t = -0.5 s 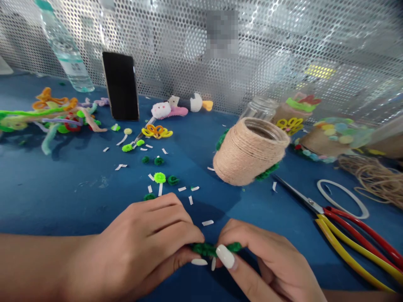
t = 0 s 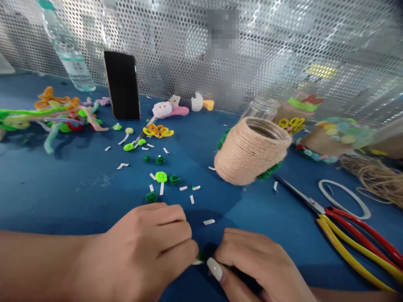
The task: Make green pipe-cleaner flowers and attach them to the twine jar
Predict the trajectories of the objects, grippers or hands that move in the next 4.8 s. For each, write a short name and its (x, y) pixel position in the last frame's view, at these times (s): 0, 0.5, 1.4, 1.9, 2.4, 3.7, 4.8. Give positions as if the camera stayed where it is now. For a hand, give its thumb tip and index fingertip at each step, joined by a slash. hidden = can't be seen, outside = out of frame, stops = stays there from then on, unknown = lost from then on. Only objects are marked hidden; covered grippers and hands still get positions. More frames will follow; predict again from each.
dark green pipe-cleaner flower: (205, 254) (205, 238) (205, 244) (203, 248) (206, 252) (202, 239) (206, 239)
left hand: (191, 254)/(200, 259) (197, 233)/(201, 235) (198, 246)/(204, 241) (194, 249)/(192, 254) (192, 243)/(206, 242) (201, 247)/(210, 231) (198, 230)/(201, 235)
right hand: (223, 263)/(219, 291) (220, 239)/(221, 272) (216, 235)/(212, 269) (213, 254)/(217, 287) (217, 244)/(220, 277) (212, 245)/(208, 279) (214, 230)/(221, 260)

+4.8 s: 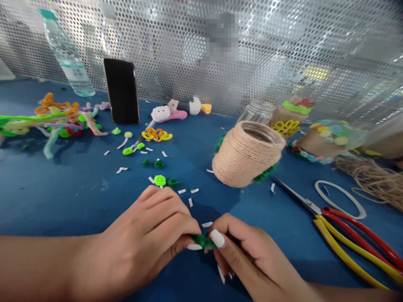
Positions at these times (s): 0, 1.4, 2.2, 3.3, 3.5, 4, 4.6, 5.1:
dark green pipe-cleaner flower: (204, 242) hidden (204, 236) hidden hidden hidden hidden (135, 184)
left hand: (196, 232)/(199, 237) (192, 263)/(198, 251) (191, 240)/(199, 244) (203, 274)/(202, 253) (207, 276)/(206, 269) (111, 189)/(103, 184) (101, 156)/(107, 151) (121, 155)/(126, 145)
right hand: (212, 232)/(219, 262) (204, 240)/(216, 267) (210, 229)/(215, 260) (232, 244)/outside (246, 257)/outside unknown

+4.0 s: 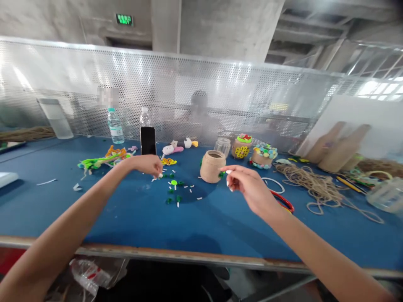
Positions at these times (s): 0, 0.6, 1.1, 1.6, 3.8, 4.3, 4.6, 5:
thin white tape roll: (273, 185) (273, 185) (273, 185) (273, 185) (278, 169) (239, 196) (241, 197) (228, 213)
left hand: (165, 178)/(161, 177) (156, 170)/(155, 169) (158, 172)/(158, 168) (160, 171)/(159, 167) (161, 155)/(167, 147) unknown
right hand: (227, 174)/(220, 173) (175, 219)/(168, 197) (235, 199)/(232, 181) (269, 210)/(269, 200) (271, 178)/(273, 176) (240, 202)/(230, 199) (242, 202)/(233, 200) (232, 213)/(231, 216)

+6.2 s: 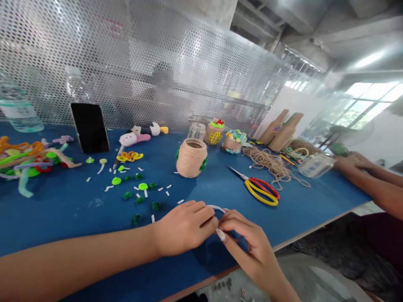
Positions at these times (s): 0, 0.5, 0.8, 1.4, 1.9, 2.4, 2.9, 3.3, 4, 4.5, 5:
thin white tape roll: (215, 215) (216, 216) (213, 216) (189, 213) (213, 205) (214, 208) (212, 203) (212, 203) (213, 197) (212, 199) (226, 195)
strip of white tape: hidden hidden hidden hidden hidden hidden hidden hidden hidden (216, 237) (186, 220)
left hand: (213, 225)/(213, 224) (214, 226)/(216, 221) (196, 205)/(195, 207) (173, 214)/(180, 215) (209, 201)/(213, 200) (209, 208)/(216, 210) (210, 205)/(218, 208) (205, 201)/(216, 199) (218, 220)/(221, 217) (213, 229)/(217, 242) (170, 220)/(183, 216)
right hand: (222, 231)/(222, 241) (223, 232)/(220, 239) (225, 226)/(221, 231) (203, 226)/(195, 235) (212, 203)/(210, 184) (214, 207)/(209, 188) (215, 204)/(213, 186) (220, 202)/(215, 185) (219, 202)/(209, 199) (217, 208)/(208, 204) (227, 198)/(218, 194)

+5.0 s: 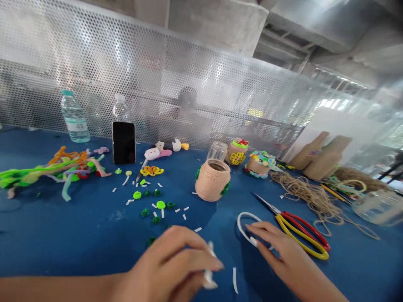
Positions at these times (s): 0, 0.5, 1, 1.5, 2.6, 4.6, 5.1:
dark green pipe-cleaner flower: (170, 206) (170, 206) (169, 206) (167, 202) (162, 229) (164, 244) (167, 236)
strip of white tape: (210, 264) (147, 193) (149, 195) (155, 203) (155, 219) (160, 242) (163, 233)
left hand: (189, 257)/(207, 258) (151, 192)/(147, 184) (150, 201)/(150, 187) (154, 214)/(163, 203) (155, 225)/(159, 218) unknown
right hand: (256, 236)/(243, 228) (173, 200)/(170, 197) (171, 204)/(168, 203) (168, 205)/(174, 205) (159, 223)/(154, 222) (162, 238)/(168, 234) (166, 234)/(170, 229)

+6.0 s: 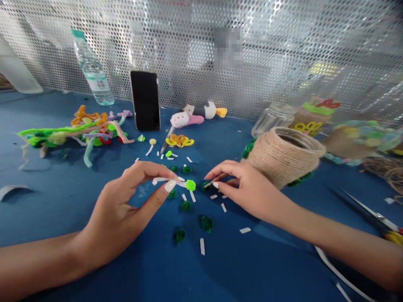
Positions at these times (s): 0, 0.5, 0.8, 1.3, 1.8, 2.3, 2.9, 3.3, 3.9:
dark green pipe-cleaner flower: (207, 223) (207, 223) (207, 223) (207, 223) (205, 233) stops
strip of white tape: (167, 180) (167, 176) (169, 177) (168, 199) (181, 240) (183, 231) (184, 252) (185, 253) hidden
left hand: (165, 186)/(172, 180) (167, 181)/(171, 174) (169, 181)/(172, 173) (171, 198)/(179, 201) (183, 234)/(200, 244) (185, 227)/(198, 229) (180, 239)/(205, 231) (180, 243)/(201, 227) (185, 233)/(200, 225)

